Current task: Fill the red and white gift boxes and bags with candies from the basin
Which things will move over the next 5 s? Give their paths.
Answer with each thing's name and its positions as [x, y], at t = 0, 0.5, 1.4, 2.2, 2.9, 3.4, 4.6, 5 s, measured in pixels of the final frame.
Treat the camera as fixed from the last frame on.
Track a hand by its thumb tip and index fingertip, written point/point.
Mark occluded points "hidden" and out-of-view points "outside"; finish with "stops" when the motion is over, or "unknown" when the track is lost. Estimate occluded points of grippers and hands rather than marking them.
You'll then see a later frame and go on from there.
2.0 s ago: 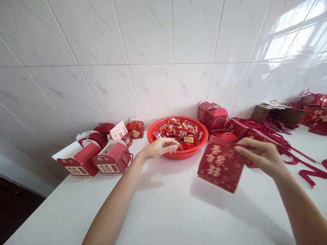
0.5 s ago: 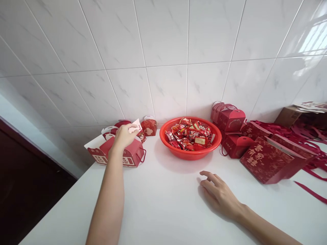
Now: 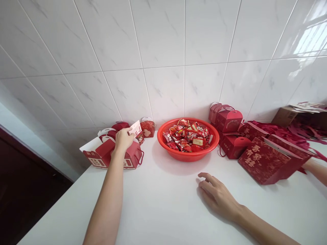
red and white gift box with cartoon couple: [136, 132] [150, 144] [195, 179] [201, 175] [198, 172] stops
bunch of red wrapped candies: hidden hidden hidden hidden hidden hidden [192, 132] [201, 130]
left hand: [133, 134]/[134, 129] [137, 119]/[130, 122] [200, 161]/[207, 158] [195, 144]/[204, 151] [185, 152]/[187, 146] [187, 151]/[189, 149] [182, 133]/[185, 136] [186, 135]/[187, 140]
right hand: [202, 187]/[201, 191] [204, 184]/[202, 187] [201, 186]/[201, 171] [201, 188]/[200, 172] [219, 183]/[216, 154] [200, 137]/[200, 134] [193, 134]/[194, 131] [197, 127]/[205, 137]

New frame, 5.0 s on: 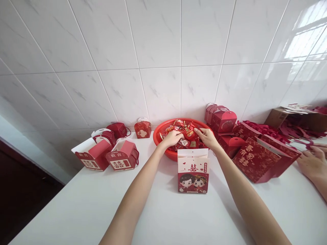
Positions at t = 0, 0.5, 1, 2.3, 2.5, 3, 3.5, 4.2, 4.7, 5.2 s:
bunch of red wrapped candies: [196, 131] [197, 124] [191, 126] [194, 125] [194, 125] [192, 126] [189, 128] [189, 129] [195, 129] [195, 129]
left hand: [182, 136]/[183, 140] [182, 132]/[180, 138] [182, 130]/[184, 130] [180, 155]/[182, 154] [180, 154]/[181, 154] [182, 133]/[183, 131] [183, 132]/[183, 128] [186, 134]/[184, 131] [186, 153]/[189, 149] [187, 151]/[188, 149]
right hand: [193, 128]/[200, 137] [201, 121]/[199, 121] [184, 131]/[185, 133] [194, 128]/[194, 127] [194, 128]/[194, 126] [192, 129]/[195, 127] [188, 131]/[191, 133] [187, 137]/[187, 129] [194, 127]/[197, 125] [193, 127]/[197, 126]

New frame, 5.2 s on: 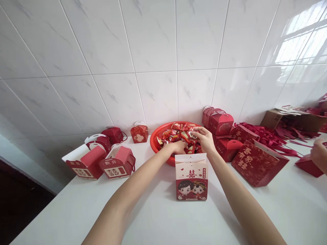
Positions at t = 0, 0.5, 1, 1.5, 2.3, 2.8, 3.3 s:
left hand: [186, 156]/[186, 154] [187, 136]/[188, 136] [180, 123]/[180, 136] [182, 127]/[186, 130] [181, 153]/[182, 153] [180, 156]/[180, 153] unknown

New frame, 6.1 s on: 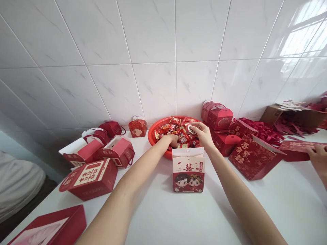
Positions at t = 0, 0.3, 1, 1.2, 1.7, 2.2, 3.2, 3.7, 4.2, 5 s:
bunch of red wrapped candies: [191, 128] [190, 128] [191, 128] [191, 128] [190, 128] [190, 128] [198, 124] [194, 124] [198, 123] [198, 123]
right hand: [191, 126]/[191, 125] [191, 126]/[191, 125] [191, 125]/[191, 124] [190, 125]/[190, 124] [190, 125]/[191, 125] [190, 124]/[191, 124] [201, 120]/[200, 119] [198, 122]/[196, 121] [202, 120]/[199, 119] [203, 120]/[200, 118]

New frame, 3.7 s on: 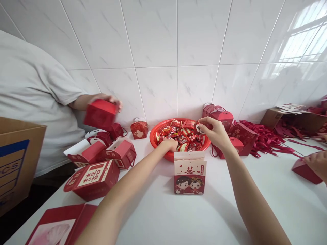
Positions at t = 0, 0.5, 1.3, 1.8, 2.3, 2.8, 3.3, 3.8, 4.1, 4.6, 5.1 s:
red and white gift box with cartoon couple: [190, 174] [190, 174] [190, 174] [190, 174] [190, 174] [190, 174] [190, 174] [190, 174] [190, 174] [192, 175] [196, 181]
bunch of red wrapped candies: [195, 127] [199, 126] [199, 126] [199, 127] [203, 125] [207, 126] [200, 134] [197, 136] [200, 132] [206, 142] [204, 152]
right hand: [199, 125]/[197, 124] [203, 123]/[200, 122] [204, 123]/[201, 121] [202, 124]/[199, 122] [208, 121]/[205, 119] [211, 120]/[208, 117] [200, 129]/[197, 128] [199, 133]/[197, 133] [204, 127]/[203, 127] [208, 135]/[206, 136] [205, 146]/[203, 148]

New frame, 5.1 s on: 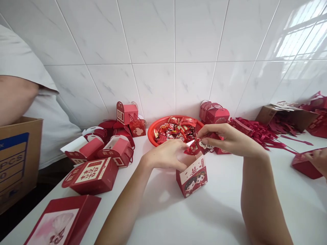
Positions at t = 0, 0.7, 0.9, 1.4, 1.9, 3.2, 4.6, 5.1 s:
red and white gift box with cartoon couple: [192, 174] [192, 174] [193, 172] [188, 169] [185, 168] [259, 152] [262, 149] [262, 149]
gold wrapped candy: hidden hidden hidden hidden hidden hidden [180, 145] [173, 123]
left hand: [186, 166]/[187, 160] [183, 166]/[191, 150] [184, 163]/[195, 155] [183, 158]/[195, 150] [182, 158]/[181, 158] [195, 168]/[199, 166] [179, 149]/[176, 149] [172, 127]/[174, 119]
right hand: [201, 140]/[199, 142] [193, 144]/[184, 148] [196, 142]/[190, 142] [196, 151]/[190, 147] [194, 155]/[193, 159] [265, 141]/[258, 140] [210, 158]/[207, 159] [210, 158]/[207, 161]

